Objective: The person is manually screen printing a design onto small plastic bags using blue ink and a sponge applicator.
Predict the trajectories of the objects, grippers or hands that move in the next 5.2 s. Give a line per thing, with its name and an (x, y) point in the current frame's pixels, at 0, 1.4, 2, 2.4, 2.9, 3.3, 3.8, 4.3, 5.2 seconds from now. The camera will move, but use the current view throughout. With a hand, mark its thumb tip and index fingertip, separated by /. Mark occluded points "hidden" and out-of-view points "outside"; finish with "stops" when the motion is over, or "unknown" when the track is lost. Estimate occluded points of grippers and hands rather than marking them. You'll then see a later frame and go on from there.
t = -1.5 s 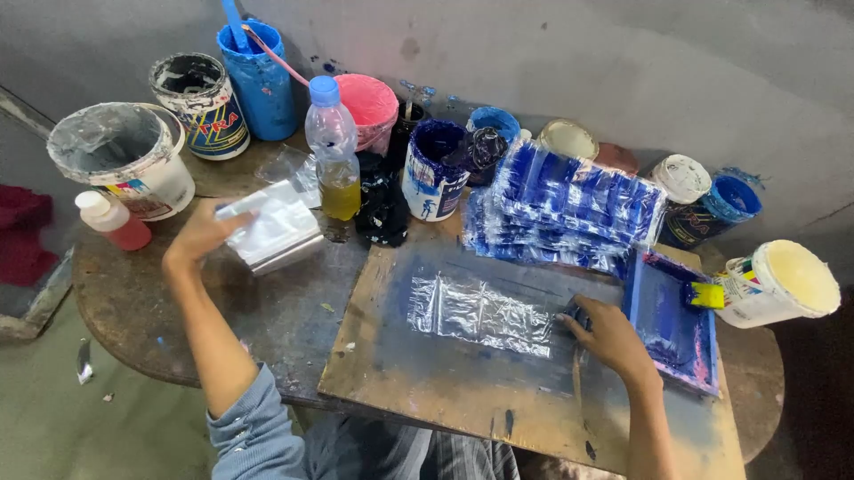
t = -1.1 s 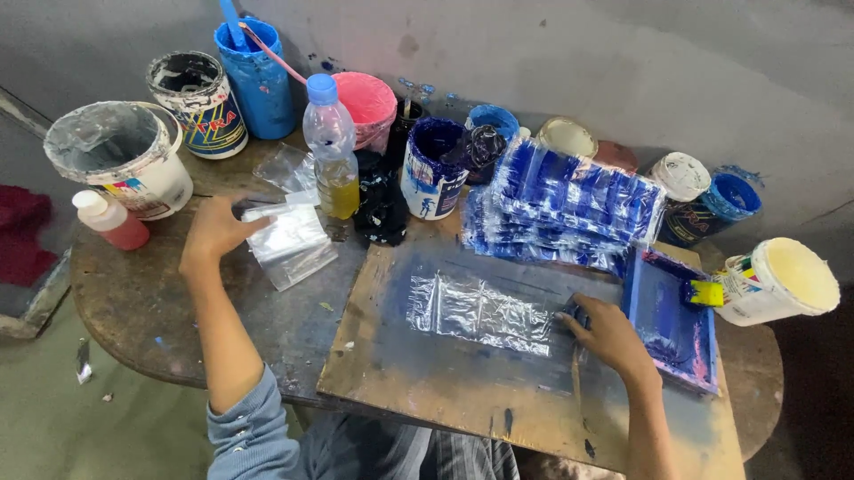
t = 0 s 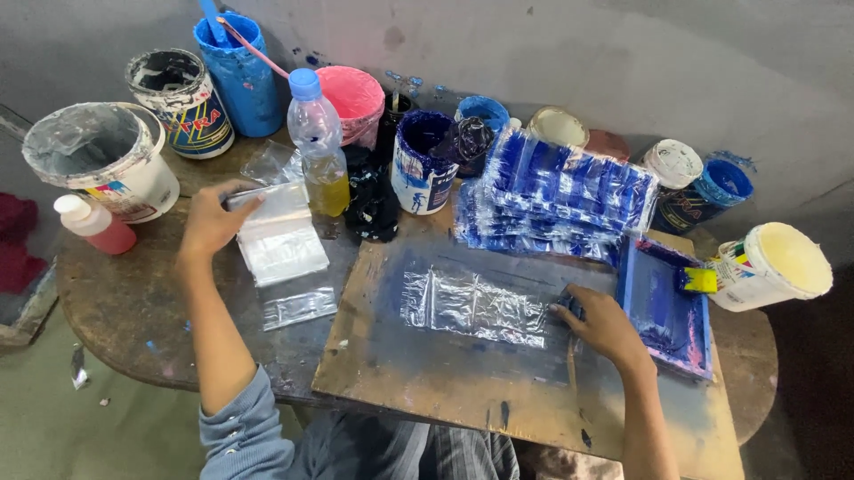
single clear plastic bag: (474, 308) (474, 308) (477, 305) (480, 304) (495, 302) (506, 298) (462, 298) stops
blue screen printing frame: (666, 308) (666, 308) (666, 308) (666, 308) (666, 308) (666, 308) (666, 308) (662, 300) (510, 308)
yellow sponge applicator: (698, 280) (698, 280) (698, 280) (698, 280) (698, 280) (698, 280) (698, 280) (698, 280) (559, 265)
left hand: (262, 201)/(257, 190) (339, 198)/(333, 198) (413, 289)/(415, 266) (411, 292)/(415, 266) (412, 290)/(415, 265) (415, 290)/(416, 264) (418, 277)/(421, 254) (410, 265)/(408, 251) (384, 230)/(387, 214)
right hand: (555, 306)/(566, 289) (548, 325)/(564, 293) (547, 331)/(566, 295) (551, 336)/(569, 303) (582, 357)/(591, 301) (588, 357)/(594, 304) (715, 309)/(719, 280) (701, 324)/(700, 289) (551, 326)/(567, 284)

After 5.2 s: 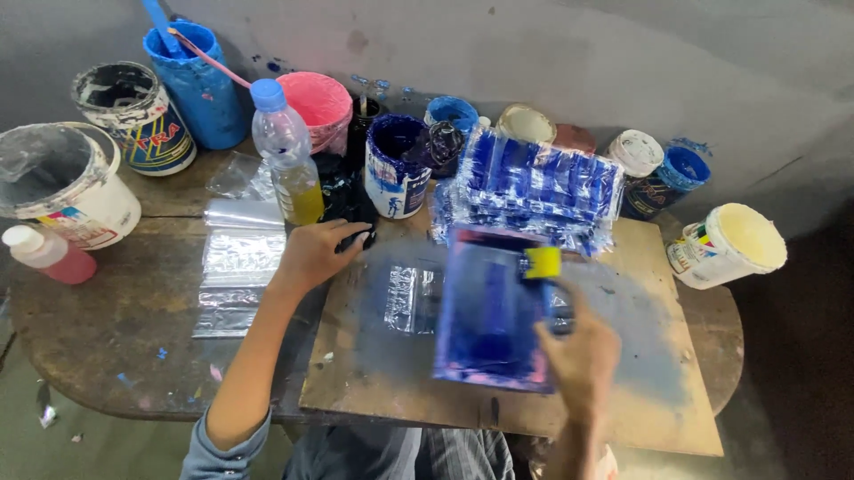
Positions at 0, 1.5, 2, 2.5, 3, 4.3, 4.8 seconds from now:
blue screen printing frame: (496, 309) (398, 304) (400, 299) (400, 299) (414, 300) (407, 300) (408, 303)
yellow sponge applicator: (540, 263) (440, 262) stops
left hand: (364, 239)/(367, 223) (374, 242)/(367, 221) (364, 231)/(359, 225) (358, 228)/(356, 209) (339, 224)/(342, 216) (374, 235)/(371, 221) (376, 238)/(370, 221)
right hand: (537, 322)/(550, 281) (438, 315)/(451, 284) (463, 291)/(475, 262) (446, 269)/(459, 240) (447, 295)/(463, 236) (450, 296)/(463, 245) (445, 296)/(465, 247)

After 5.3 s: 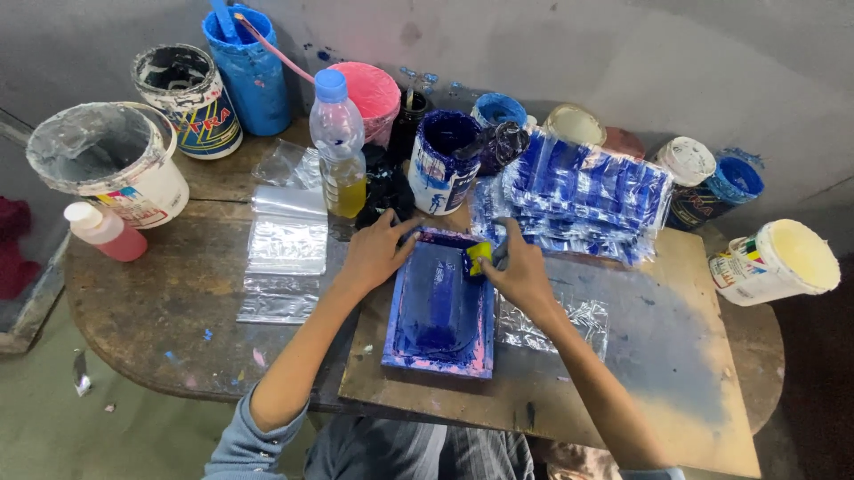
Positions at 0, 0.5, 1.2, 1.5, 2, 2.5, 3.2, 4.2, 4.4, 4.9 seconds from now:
yellow sponge applicator: (478, 257) (461, 240) (453, 280) (445, 313) (450, 273) (437, 267) (452, 343) (444, 341) (443, 326) (442, 286)
right hand: (477, 264)/(492, 227) (473, 241)/(472, 240) (467, 295)/(465, 287) (463, 330)/(455, 320) (466, 283)/(462, 273) (452, 276)/(444, 271) (490, 347)/(459, 338) (446, 339)/(447, 326) (445, 327)/(448, 313) (445, 286)/(449, 275)

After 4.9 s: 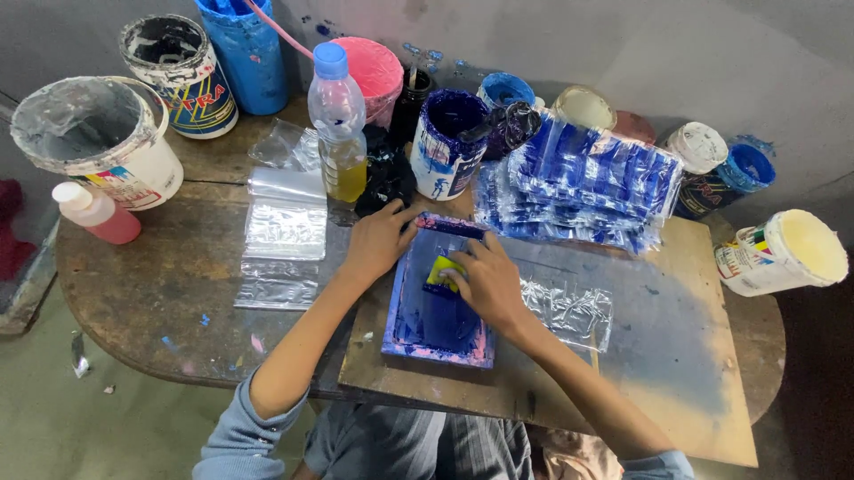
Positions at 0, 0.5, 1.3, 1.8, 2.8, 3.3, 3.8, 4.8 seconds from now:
yellow sponge applicator: (444, 273) (452, 249) (476, 246) (461, 232) (445, 306) (460, 338) (490, 261) (487, 266)
left hand: (417, 219)/(418, 213) (418, 218)/(417, 214) (415, 219)/(418, 211) (418, 221)/(417, 214) (415, 219)/(421, 210) (415, 222)/(421, 203) (409, 208)/(405, 196) (419, 254)/(407, 214)
right hand: (447, 273)/(452, 261) (455, 250)/(464, 240) (476, 249)/(490, 247) (474, 237)/(473, 228) (466, 317)/(456, 313) (494, 339)/(467, 331) (495, 261)/(498, 243) (529, 271)/(540, 263)

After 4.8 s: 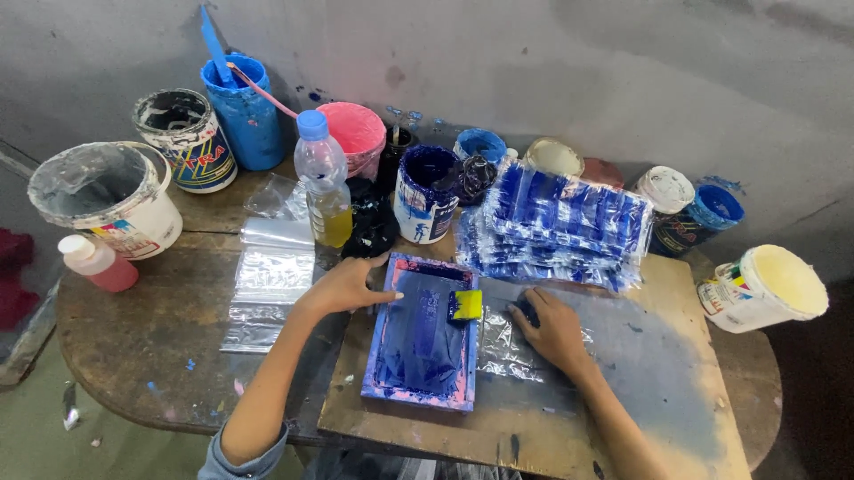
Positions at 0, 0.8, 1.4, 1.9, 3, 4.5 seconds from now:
blue screen printing frame: (426, 332) (423, 329) (422, 328) (422, 328) (421, 324) (365, 305)
yellow sponge applicator: (466, 305) (464, 304) (465, 301) (465, 299) (464, 294) (417, 271)
left hand: (398, 294)/(389, 257) (394, 289)/(387, 257) (392, 286)/(384, 256) (393, 283)/(384, 255) (391, 281)/(382, 251) (330, 262)/(345, 229)
right hand: (509, 309)/(521, 301) (509, 311)/(519, 302) (509, 314)/(520, 302) (509, 313)/(521, 302) (509, 313)/(521, 303) (486, 348)/(475, 322)

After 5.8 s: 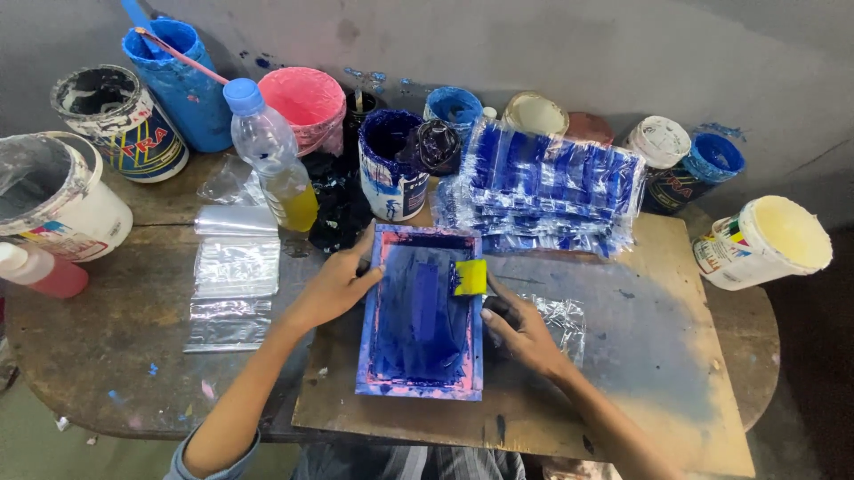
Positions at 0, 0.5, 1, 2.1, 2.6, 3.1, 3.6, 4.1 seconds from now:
yellow sponge applicator: (470, 277) (474, 284) (473, 289) (471, 293) (471, 295) (472, 297) (458, 280) (438, 258)
left hand: (387, 267)/(378, 219) (391, 274)/(378, 234) (393, 276)/(384, 243) (397, 279)/(383, 249) (397, 282)/(382, 255) (391, 268)/(391, 237) (388, 268)/(395, 244) (388, 270)/(393, 244)
right hand: (486, 311)/(480, 267) (478, 317)/(479, 279) (480, 319)/(481, 285) (478, 320)/(478, 288) (474, 322)/(477, 289) (483, 295)/(494, 269) (461, 277)/(464, 255) (447, 263)/(447, 258)

